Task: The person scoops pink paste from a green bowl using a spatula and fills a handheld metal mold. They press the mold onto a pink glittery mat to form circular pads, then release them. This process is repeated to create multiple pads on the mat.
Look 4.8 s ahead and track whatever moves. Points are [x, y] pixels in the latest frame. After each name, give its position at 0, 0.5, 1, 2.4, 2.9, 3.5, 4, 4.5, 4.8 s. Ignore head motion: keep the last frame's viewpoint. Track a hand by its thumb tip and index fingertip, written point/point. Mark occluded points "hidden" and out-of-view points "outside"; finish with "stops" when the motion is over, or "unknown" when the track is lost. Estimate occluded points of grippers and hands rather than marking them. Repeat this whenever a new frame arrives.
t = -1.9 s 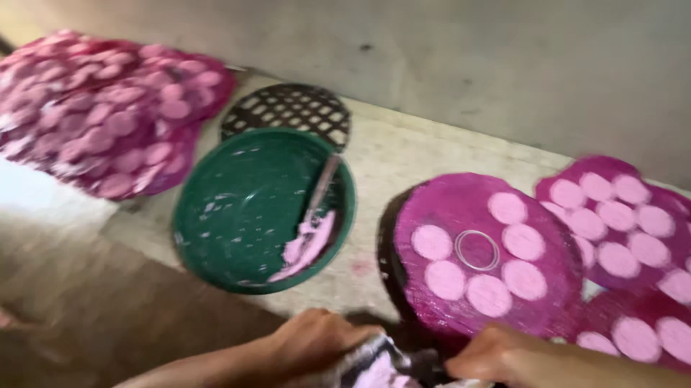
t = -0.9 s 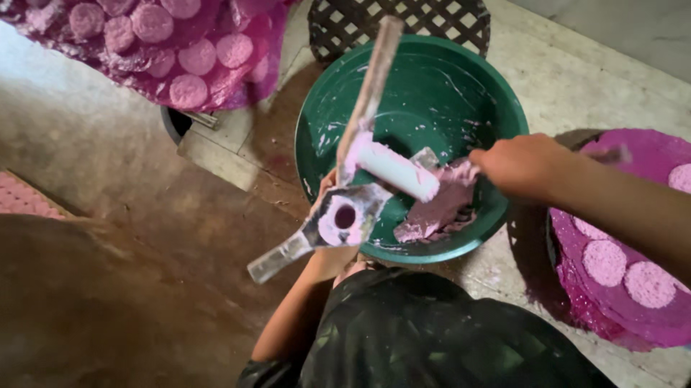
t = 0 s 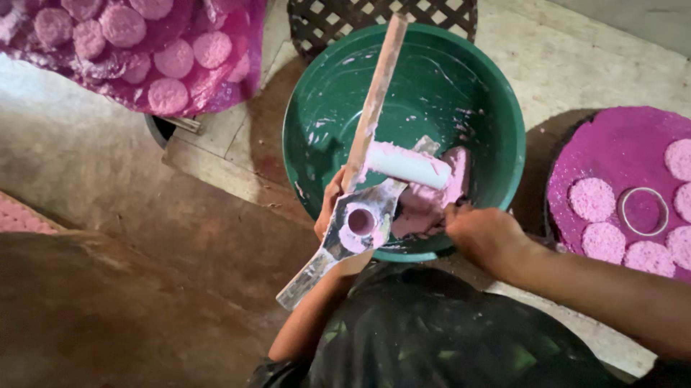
metal press mold with brass nozzle: [360, 223] [360, 190] [398, 202] [337, 141] [309, 171] [341, 147] [314, 138] [434, 235] [472, 270]
wooden-handled press plunger: [378, 154] [394, 116] [444, 161] [334, 59] [383, 98] [353, 45] [331, 38] [553, 212] [635, 351]
long spatula: [451, 205] [485, 197] [562, 201] [402, 180] [475, 80] [423, 127] [426, 132] [464, 173] [484, 193]
left hand: [343, 191]/[349, 168] [379, 176]/[355, 130] [419, 211]/[409, 177] [354, 145]/[340, 109] [334, 204]/[337, 170] [381, 162]/[373, 141] [351, 156]/[347, 136] [437, 268]/[459, 240] [499, 306]/[503, 281]
right hand: [460, 228]/[457, 221] [514, 207]/[485, 187] [479, 229]/[462, 213] [425, 211]/[412, 182] [530, 117]/[512, 78] [442, 162]/[443, 132] [451, 172]/[444, 141] [585, 236]/[578, 133] [637, 366]/[654, 364]

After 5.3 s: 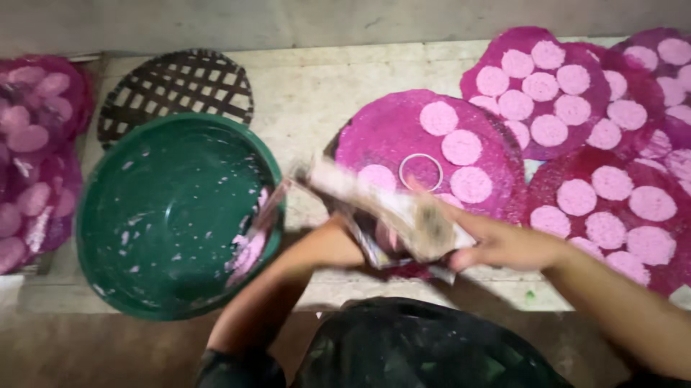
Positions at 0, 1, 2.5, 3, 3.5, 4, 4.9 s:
metal press mold with brass nozzle: [373, 237] [436, 197] [406, 153] [412, 143] [472, 111] [542, 142] [544, 144]
wooden-handled press plunger: [416, 221] [469, 173] [423, 137] [429, 130] [508, 123] [575, 155] [576, 158]
thin ring: [421, 172] [421, 172] [421, 172] [421, 172] [421, 172] [413, 175] [407, 133]
left hand: [395, 258]/[408, 225] [344, 123]/[398, 85] [339, 101]/[351, 104] [341, 94]/[351, 99] [413, 178]/[406, 134] [402, 197]/[411, 173] [410, 153]/[402, 100]
right hand: [454, 265]/[420, 190] [499, 174]/[477, 218] [447, 139]/[461, 177] [452, 135]/[466, 163] [535, 159]/[487, 162] [588, 193]/[536, 168] [588, 201]/[535, 178]

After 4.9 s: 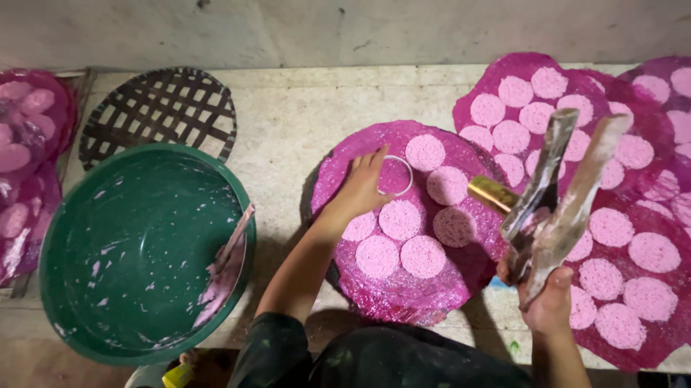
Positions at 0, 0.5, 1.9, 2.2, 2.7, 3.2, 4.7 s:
metal press mold with brass nozzle: [529, 205] [416, 189] [413, 164] [469, 139] [555, 200] [569, 216] [574, 237]
wooden-handled press plunger: [564, 224] [437, 178] [423, 150] [492, 133] [582, 202] [593, 219] [602, 241]
left hand: [394, 199]/[386, 145] [365, 111]/[383, 103] [355, 110]/[358, 123] [411, 156]/[412, 154] [376, 179]/[389, 157] [379, 194]/[379, 182] [377, 210]/[383, 189]
right hand: [575, 277]/[522, 238] [463, 188]/[459, 221] [450, 152]/[468, 180] [524, 147]/[512, 185] [598, 247]/[540, 249] [609, 268]/[547, 263] [615, 292]/[558, 277]

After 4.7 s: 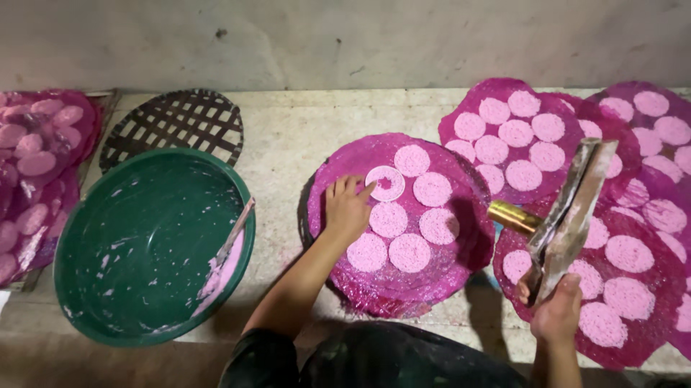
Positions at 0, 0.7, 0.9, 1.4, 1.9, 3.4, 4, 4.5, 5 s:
metal press mold with brass nozzle: [545, 228] [245, 299] [136, 383] outside [10, 311] outside outside outside outside
wooden-handled press plunger: [570, 232] [275, 320] outside outside [52, 236] [13, 219] [6, 221] [11, 217] [12, 214]
long spatula: [234, 232] [234, 232] [234, 232] [234, 232] [234, 232] [214, 302] [213, 292] [194, 313] [204, 241]
left hand: [366, 208]/[372, 187] [248, 352]/[268, 316] outside/[170, 373] outside/[10, 381] [50, 316]/[51, 301] [10, 253]/[5, 235] [2, 254]/outside [7, 254]/outside [10, 253]/outside
right hand: [582, 277]/[534, 269] [308, 356]/[332, 316] outside/[164, 328] outside/[86, 383] [126, 248]/[107, 221] [170, 319]/[181, 316] [168, 308]/[173, 306] [142, 316]/[153, 309] [154, 260]/[162, 259]

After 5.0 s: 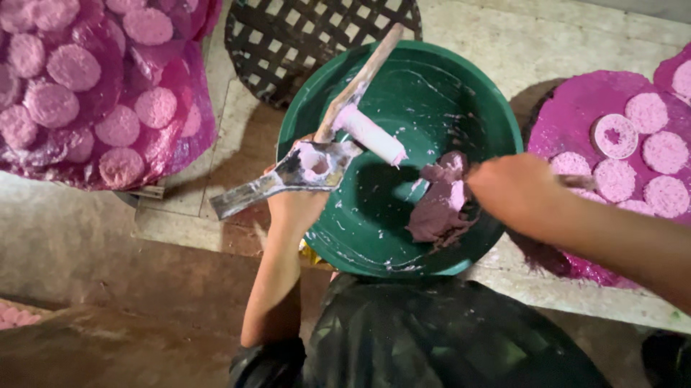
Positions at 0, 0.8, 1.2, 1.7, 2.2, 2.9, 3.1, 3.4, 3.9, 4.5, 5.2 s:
metal press mold with brass nozzle: [313, 167] [315, 160] [315, 153] [349, 187] [369, 202] [300, 154] [340, 171] [303, 158] [313, 154] [334, 132] [346, 144]
wooden-handled press plunger: [351, 116] [351, 111] [346, 96] [400, 135] [422, 161] [329, 82] [382, 90] [330, 83] [343, 77] [356, 55] [336, 47]
long spatula: [464, 176] [456, 187] [484, 167] [458, 175] [499, 201] [399, 180] [376, 139] [394, 178] [407, 186] [393, 175] [400, 154]
left hand: [344, 163]/[327, 137] [344, 159]/[327, 134] [340, 147]/[320, 115] [368, 191]/[364, 150] [372, 188]/[390, 174] [330, 158]/[320, 137] [372, 166]/[351, 130] [334, 149]/[322, 131] [342, 147]/[327, 117] [359, 137]/[332, 92] [352, 149]/[349, 110]
right hand: [489, 194]/[491, 194] [477, 208]/[478, 207] [511, 177]/[502, 172] [486, 196]/[465, 179] [427, 224]/[406, 189] [462, 235]/[436, 198] [419, 188]/[411, 191] [436, 219]/[433, 211] [440, 214]/[431, 232] [424, 222]/[418, 191] [428, 194]/[415, 169]

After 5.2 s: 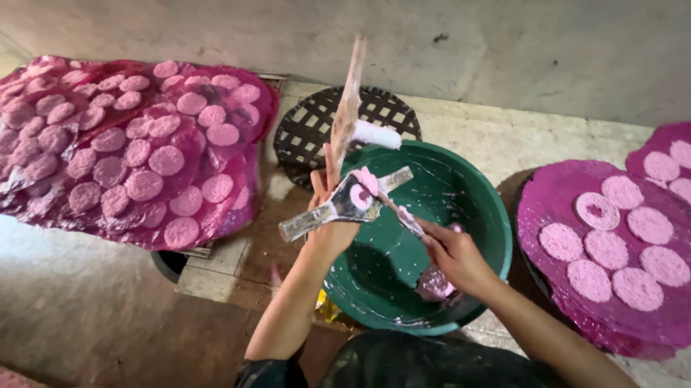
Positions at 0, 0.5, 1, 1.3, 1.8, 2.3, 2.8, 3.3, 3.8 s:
metal press mold with brass nozzle: [356, 199] [376, 219] [339, 216] [461, 285] [656, 304] outside [647, 183] [650, 179] outside
wooden-handled press plunger: [352, 129] [414, 180] [390, 164] [627, 264] outside outside [688, 176] outside outside
long spatula: [405, 218] [508, 252] [431, 282] [413, 241] stops
left hand: [361, 204]/[359, 173] [392, 232]/[372, 176] [363, 243]/[362, 218] [479, 326]/[495, 296] outside outside [603, 128]/[616, 122] [615, 115]/[638, 109] [619, 206]/[628, 191]
right hand: [423, 243]/[412, 223] [436, 239]/[436, 225] [464, 271]/[452, 221] [678, 264]/[597, 211] outside outside outside outside outside

